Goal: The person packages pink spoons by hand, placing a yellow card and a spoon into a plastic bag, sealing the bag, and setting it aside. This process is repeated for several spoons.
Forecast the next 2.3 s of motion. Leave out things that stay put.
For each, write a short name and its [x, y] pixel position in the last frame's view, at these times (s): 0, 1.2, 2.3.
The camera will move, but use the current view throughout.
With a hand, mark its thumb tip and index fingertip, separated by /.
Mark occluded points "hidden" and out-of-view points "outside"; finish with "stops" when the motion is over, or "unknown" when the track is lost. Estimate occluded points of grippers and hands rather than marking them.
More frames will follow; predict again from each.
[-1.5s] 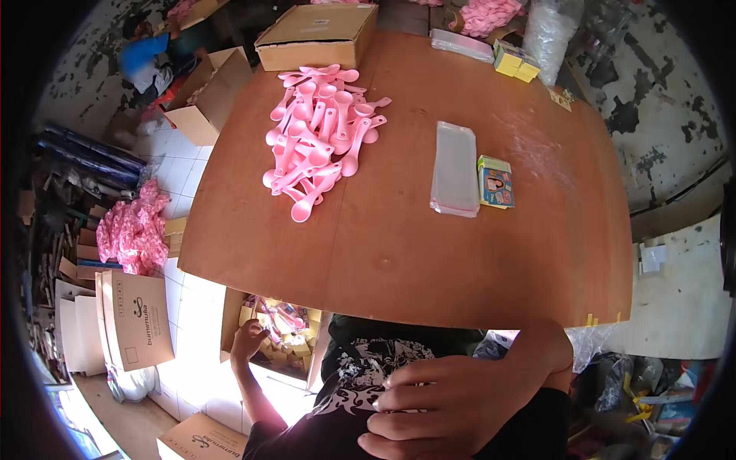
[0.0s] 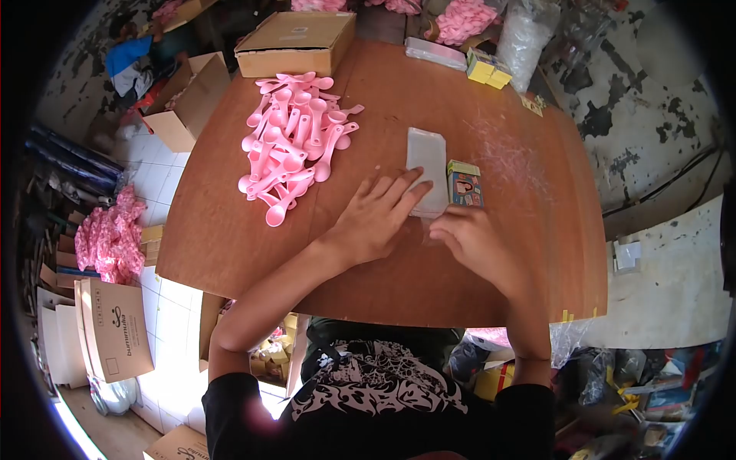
yellow card with printed front: [466, 190] [425, 213] [358, 278]
clear plastic bag: [428, 190] [388, 237] [349, 263]
left hand: [401, 218]/[418, 184] [394, 240]/[394, 215] [371, 253]/[371, 216]
right hand: [439, 230]/[442, 227] [462, 193]/[460, 188] [381, 237]/[368, 235]

